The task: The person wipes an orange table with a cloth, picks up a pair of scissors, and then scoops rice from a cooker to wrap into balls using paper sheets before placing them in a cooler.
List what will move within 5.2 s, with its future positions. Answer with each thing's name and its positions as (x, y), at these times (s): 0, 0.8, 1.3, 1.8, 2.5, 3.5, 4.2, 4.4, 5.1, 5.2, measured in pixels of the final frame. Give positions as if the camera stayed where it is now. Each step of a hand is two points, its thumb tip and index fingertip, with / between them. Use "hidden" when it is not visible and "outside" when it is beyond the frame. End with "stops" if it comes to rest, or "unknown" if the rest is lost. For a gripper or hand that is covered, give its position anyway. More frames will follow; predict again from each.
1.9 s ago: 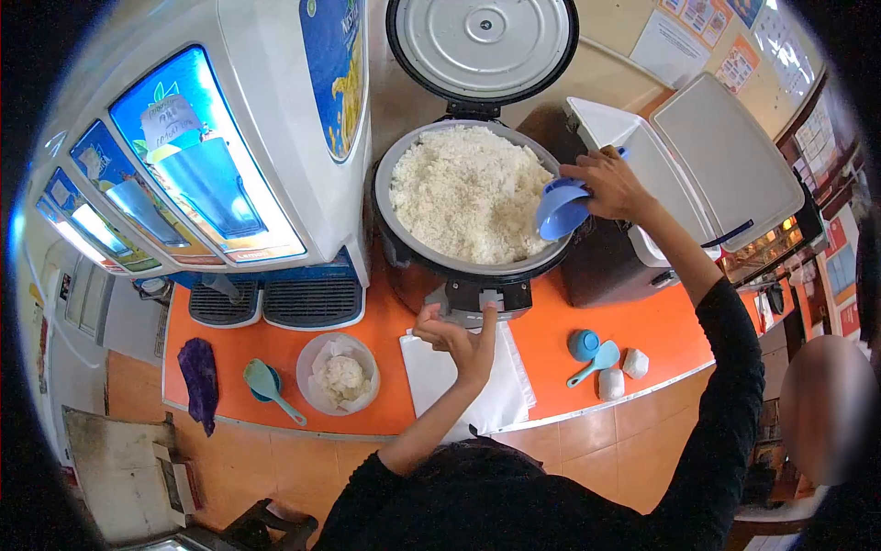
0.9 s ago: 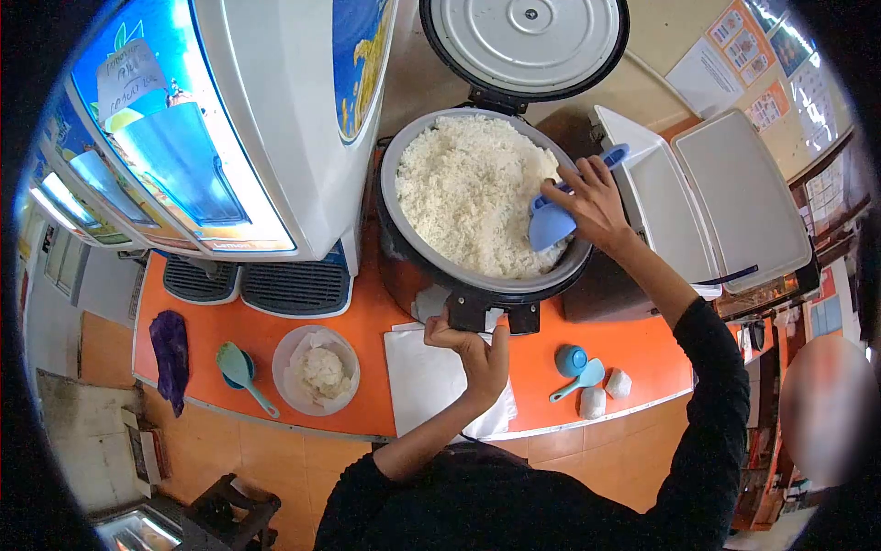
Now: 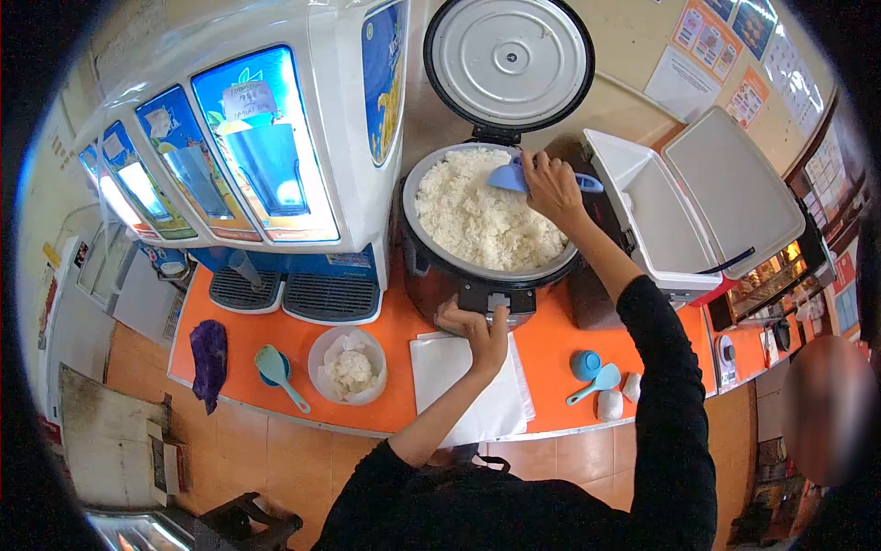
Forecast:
blue rice scoop: (513, 176) (520, 237) (509, 169) (484, 236) (485, 189) (532, 329) (453, 388) (464, 384) (546, 361) (546, 360)
molded ball of white rice: hidden hidden hidden hidden (471, 238) (520, 331) hidden hidden (461, 384) (461, 384)
left hand: (500, 307)/(462, 301) (504, 311)/(467, 311) (501, 306)/(465, 302) (500, 306)/(460, 298) (503, 306)/(462, 296) (459, 410)/(444, 361) (450, 418)/(431, 358) (450, 421)/(430, 358) (453, 435)/(445, 426) (454, 431)/(446, 427)
right hand: (534, 183)/(533, 160) (536, 234)/(524, 204) (501, 174)/(531, 150) (473, 251)/(493, 221) (475, 209)/(500, 170) (536, 292)/(534, 342) (448, 395)/(462, 373) (457, 389)/(474, 370) (544, 362)/(562, 350) (528, 373)/(542, 357)

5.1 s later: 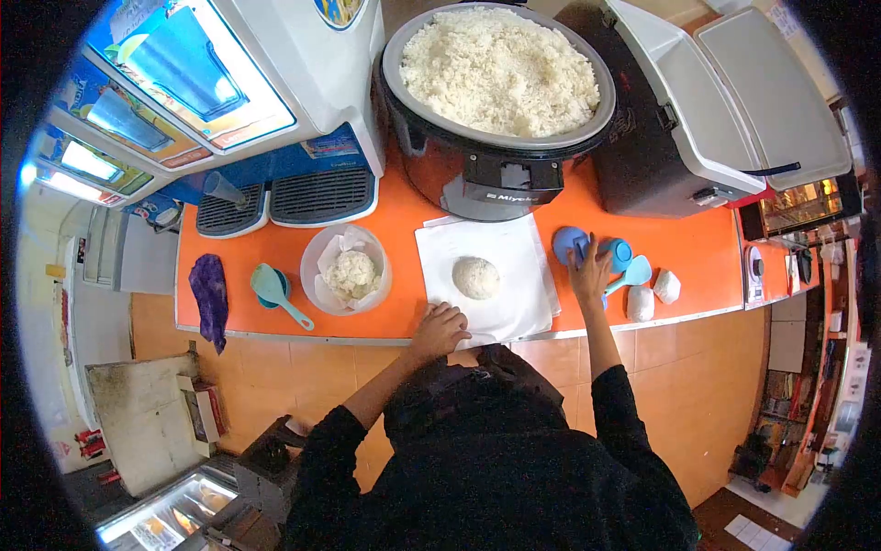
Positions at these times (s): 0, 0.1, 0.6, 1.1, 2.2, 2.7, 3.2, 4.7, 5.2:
white paper wrapping sheet: (483, 281) (483, 281) (482, 281) (482, 281) (479, 277) (474, 265) (489, 268) (478, 280) (482, 274)
left hand: (470, 338)/(461, 327) (471, 332)/(461, 328) (458, 318)/(457, 316) (462, 331)/(465, 316) (436, 299)/(440, 314) (443, 267)/(448, 258) (485, 277)/(489, 270) (474, 302)/(462, 276) (504, 271)/(485, 261)
right hand: (569, 250)/(590, 236) (553, 263)/(569, 245) (526, 318)/(526, 308) (526, 324)/(524, 314) (494, 307)/(482, 278) (491, 308)/(478, 275) (494, 307)/(484, 286) (506, 290)/(503, 270) (513, 295)/(502, 268)

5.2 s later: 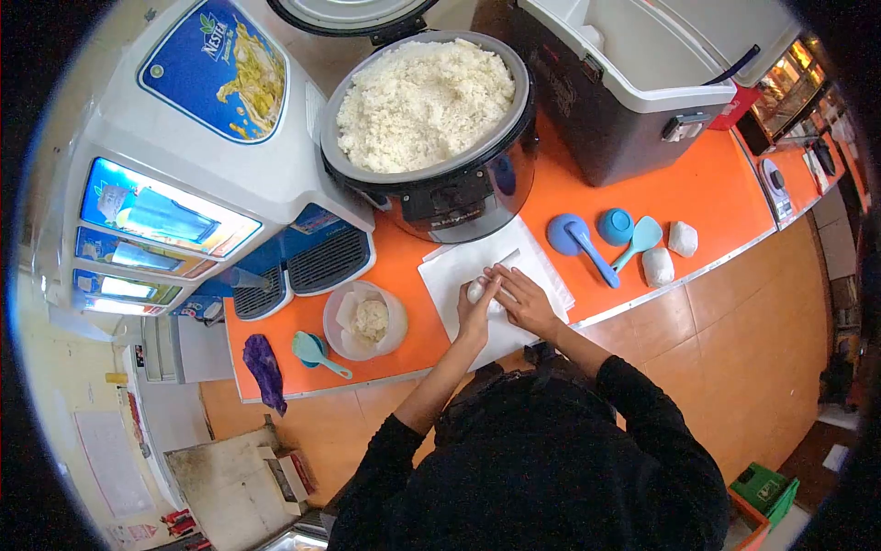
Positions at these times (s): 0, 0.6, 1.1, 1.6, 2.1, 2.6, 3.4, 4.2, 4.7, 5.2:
blue rice scoop: (571, 238) (571, 238) (569, 257) (527, 107) (377, 104) (423, 143) (412, 139) (371, 96) (421, 141) (438, 106)
white paper wrapping sheet: (482, 289) (603, 299) (637, 277) stops
molded ball of white rice: hidden hidden hidden hidden hidden (408, 160) (397, 158) (369, 144) (396, 160) (411, 125)
left hand: (495, 282)/(481, 277) (593, 286)/(574, 279) (531, 302)/(530, 288) (460, 291)/(447, 276) (463, 209)/(379, 198) (459, 209)/(379, 193) (461, 209)/(381, 193) (462, 211)/(380, 195) (463, 211)/(384, 193) (455, 234)/(382, 217)
right hand: (512, 301)/(487, 280) (611, 290)/(616, 291) (609, 262)/(624, 244) (554, 123)/(554, 89) (384, 84)/(374, 80) (432, 137)/(432, 125) (407, 125)/(398, 113) (375, 91)/(360, 72) (420, 135)/(420, 119) (449, 104)/(455, 112)

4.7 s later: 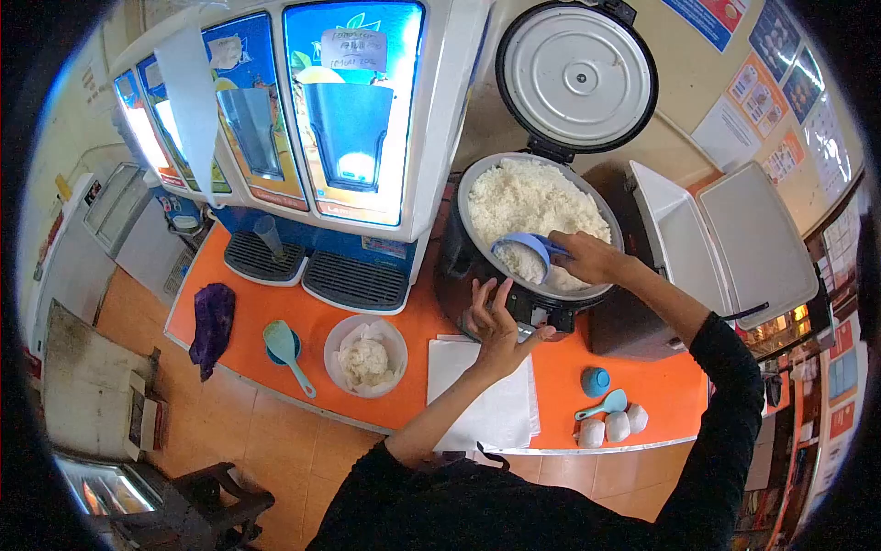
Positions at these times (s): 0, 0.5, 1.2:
blue rice scoop: (524, 253) (553, 238) (495, 392)
molded ball of white rice: (520, 262) (546, 245) (484, 392)
left hand: (552, 334)/(502, 282) (532, 345)/(485, 297) (463, 423)/(454, 366)
right hand: (553, 260)/(554, 245) (582, 252)/(576, 258) (504, 410)/(508, 403)

